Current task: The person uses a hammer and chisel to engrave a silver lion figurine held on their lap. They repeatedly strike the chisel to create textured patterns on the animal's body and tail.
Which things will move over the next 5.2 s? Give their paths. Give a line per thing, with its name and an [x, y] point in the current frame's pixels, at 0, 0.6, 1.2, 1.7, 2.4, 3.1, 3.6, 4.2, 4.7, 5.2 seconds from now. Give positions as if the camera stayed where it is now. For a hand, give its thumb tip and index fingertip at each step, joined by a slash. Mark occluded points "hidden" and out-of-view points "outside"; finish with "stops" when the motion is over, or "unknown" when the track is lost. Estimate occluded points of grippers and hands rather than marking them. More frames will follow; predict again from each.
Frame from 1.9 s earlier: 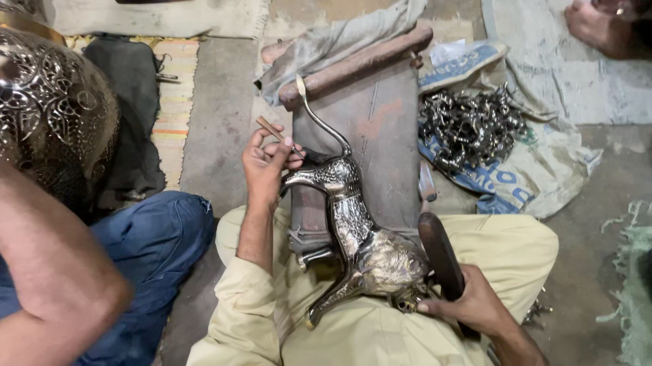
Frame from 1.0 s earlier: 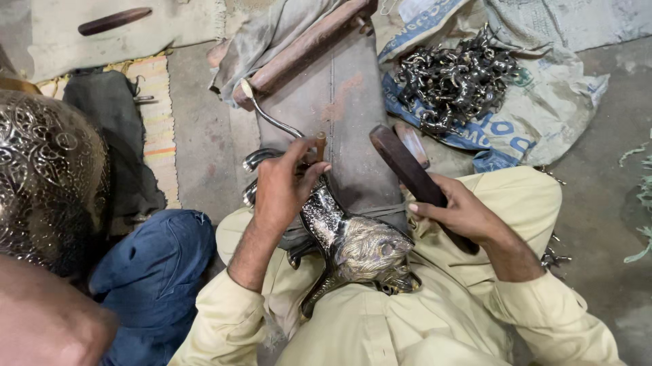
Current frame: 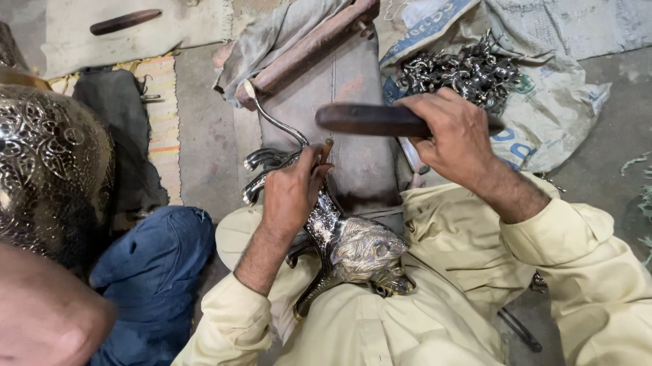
dark wooden mallet stick: [405, 121] [408, 125] [420, 132] [426, 126] [424, 109] [417, 123] [421, 134] [405, 129] [421, 127] [414, 120]
left hand: [327, 168]/[317, 150] [329, 169]/[321, 148] [330, 170]/[325, 148] [332, 168]/[325, 148] [332, 171]/[327, 149] [331, 173]/[330, 148] [332, 173]/[332, 149] [322, 174]/[322, 150] [320, 176]/[323, 152] [318, 180]/[324, 153]
right hand: [416, 131]/[400, 106] [422, 138]/[410, 113] [423, 139]/[419, 115] [428, 131]/[421, 108] [422, 135]/[427, 114] [427, 142]/[426, 121] [424, 142]/[425, 121] [422, 127]/[406, 110] [420, 129]/[417, 112] [424, 137]/[416, 114]

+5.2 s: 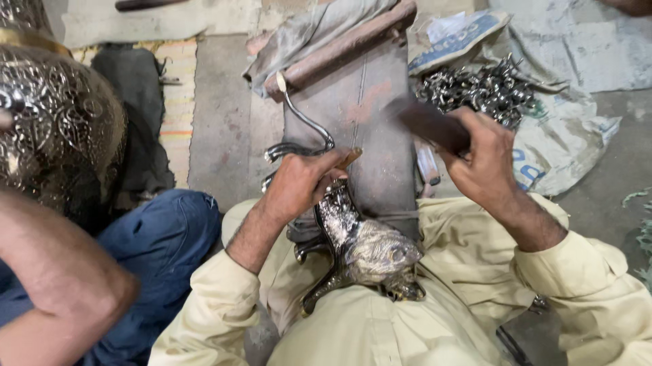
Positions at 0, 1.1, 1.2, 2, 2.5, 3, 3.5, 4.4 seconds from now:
dark wooden mallet stick: [440, 129] [433, 120] [422, 113] [404, 84] [408, 100] [410, 104] [390, 107] [393, 116]
small brown chisel: [347, 160] [330, 164] [335, 165] [311, 168] [310, 170] [317, 173] [322, 170] [324, 172]
left hand: [336, 176]/[348, 149] [325, 173]/[330, 152] [324, 174]/[330, 153] [316, 172]/[310, 159] [320, 174]/[314, 163] [319, 175]/[315, 160] [315, 177]/[316, 161] [310, 180]/[318, 162]
right hand: [447, 147]/[443, 123] [434, 126]/[422, 102] [434, 126]/[421, 103] [405, 107]/[395, 81] [389, 105]/[368, 93] [405, 110]/[383, 91] [410, 107]/[392, 93] [407, 119]/[389, 104]

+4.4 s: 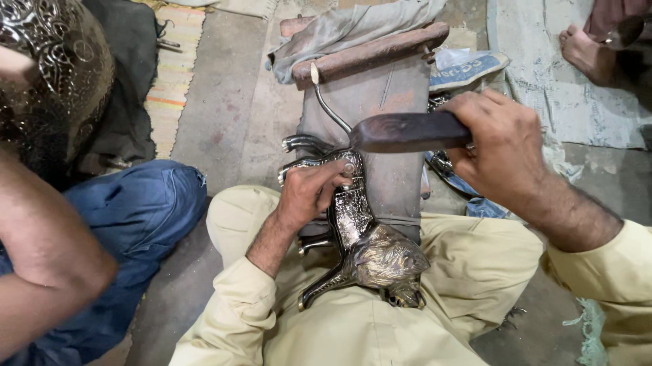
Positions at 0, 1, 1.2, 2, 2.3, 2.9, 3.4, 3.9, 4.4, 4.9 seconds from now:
dark wooden mallet stick: [438, 132] [451, 115] [454, 116] [428, 125] [431, 141] [455, 246] [429, 133] [443, 117] [441, 115] [419, 113]
small brown chisel: [345, 173] [336, 174] [337, 173] [341, 172] [293, 164] [309, 162] [316, 164] [322, 164] stops
left hand: [328, 179]/[344, 163] [333, 177]/[333, 167] [334, 176]/[338, 166] [327, 177]/[338, 162] [309, 172]/[302, 161] [323, 175]/[316, 159] [327, 168]/[321, 153] [329, 169]/[323, 161] [327, 169]/[324, 157] [323, 169]/[323, 157]
right hand: [450, 137]/[440, 120] [428, 119]/[418, 107] [433, 120]/[423, 108] [436, 125]/[427, 112] [445, 157]/[446, 143] [441, 233]/[437, 229] [429, 145]/[432, 118] [420, 116]/[411, 106] [421, 118]/[408, 101] [427, 112]/[415, 99]

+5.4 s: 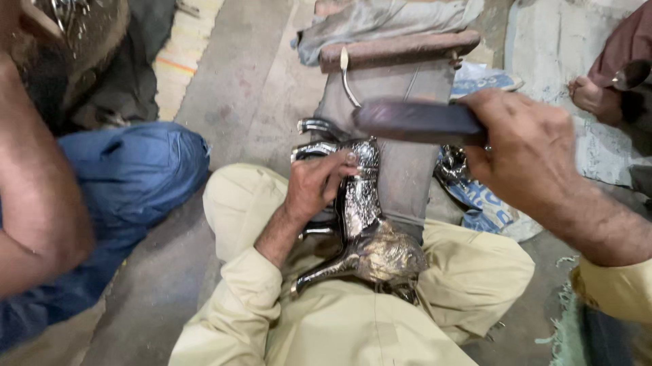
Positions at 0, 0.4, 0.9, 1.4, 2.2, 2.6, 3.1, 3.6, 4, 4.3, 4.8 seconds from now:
dark wooden mallet stick: [448, 124] [451, 141] [481, 194] [444, 264] [445, 260] [461, 233] [464, 163] [489, 151] [478, 146] [462, 140] [497, 145]
small brown chisel: [347, 161] [349, 165] [281, 156] [334, 154] [344, 152] [353, 158] [351, 159] [344, 166] [350, 168] stops
left hand: [341, 166]/[347, 154] [339, 168]/[349, 154] [293, 166]/[286, 147] [345, 173]/[342, 149] [353, 174]/[350, 147] [355, 176]/[357, 158] [354, 165]/[356, 153] [347, 168]/[353, 152] [349, 167]/[353, 154] [351, 167]/[352, 156] [347, 169]/[354, 161]
right hand: [465, 130]/[460, 114] [469, 142]/[459, 122] [461, 217]/[469, 202] [431, 258]/[430, 256] [431, 252]/[429, 253] [444, 242]/[445, 232] [455, 177]/[459, 153] [460, 147]/[453, 129] [459, 139]/[461, 124] [471, 142]/[464, 124] [471, 144]/[464, 131]

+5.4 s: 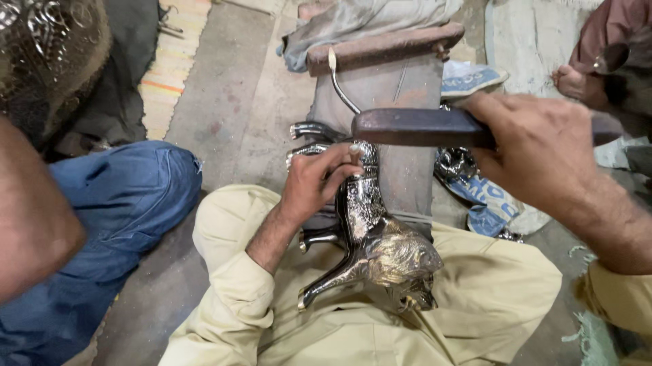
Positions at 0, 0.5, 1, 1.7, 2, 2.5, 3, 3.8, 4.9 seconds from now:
dark wooden mallet stick: [479, 128] [506, 132] [487, 132] [478, 131] [502, 136] [495, 134] [508, 129] [507, 138] [484, 140]
small brown chisel: [354, 154] [355, 157] [354, 163] [354, 161] [341, 154] [351, 164] [354, 159] [344, 160] [359, 166]
right hand: [478, 143]/[471, 112] [485, 127]/[472, 111] [482, 137]/[472, 112] [483, 134]/[474, 110] [480, 144]/[473, 121] [483, 134]/[475, 115] [481, 130]/[472, 115] [483, 140]/[474, 124] [480, 142]/[470, 120]

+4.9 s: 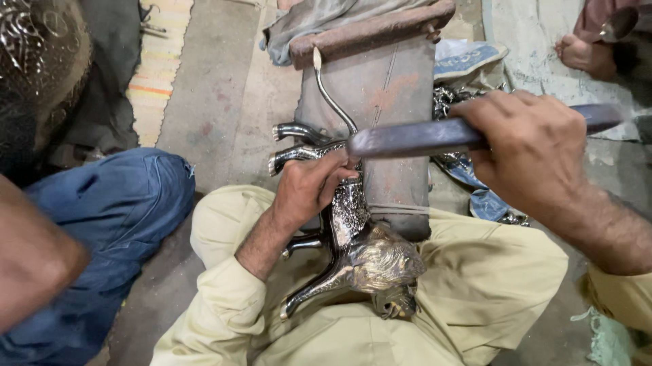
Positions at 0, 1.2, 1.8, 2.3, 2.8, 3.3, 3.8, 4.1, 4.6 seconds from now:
dark wooden mallet stick: [479, 132] [480, 145] [476, 144] [485, 119] [470, 138] [453, 167] [465, 151] [468, 163] [469, 163]
small brown chisel: [350, 163] [348, 155] [360, 161] [362, 162] [362, 162] [375, 169] [368, 168] stops
left hand: [339, 168]/[346, 153] [351, 171]/[352, 147] [347, 174]/[357, 150] [346, 174]/[359, 149] [354, 179]/[361, 156] [367, 184]/[374, 161] [356, 179]/[368, 155] stops
right hand: [474, 133]/[463, 111] [475, 156]/[469, 129] [478, 152]/[468, 126] [469, 145]/[481, 122] [481, 153]/[479, 130] [457, 181]/[464, 160] [467, 168]/[472, 146] [463, 170]/[470, 146] [471, 171]/[474, 149]

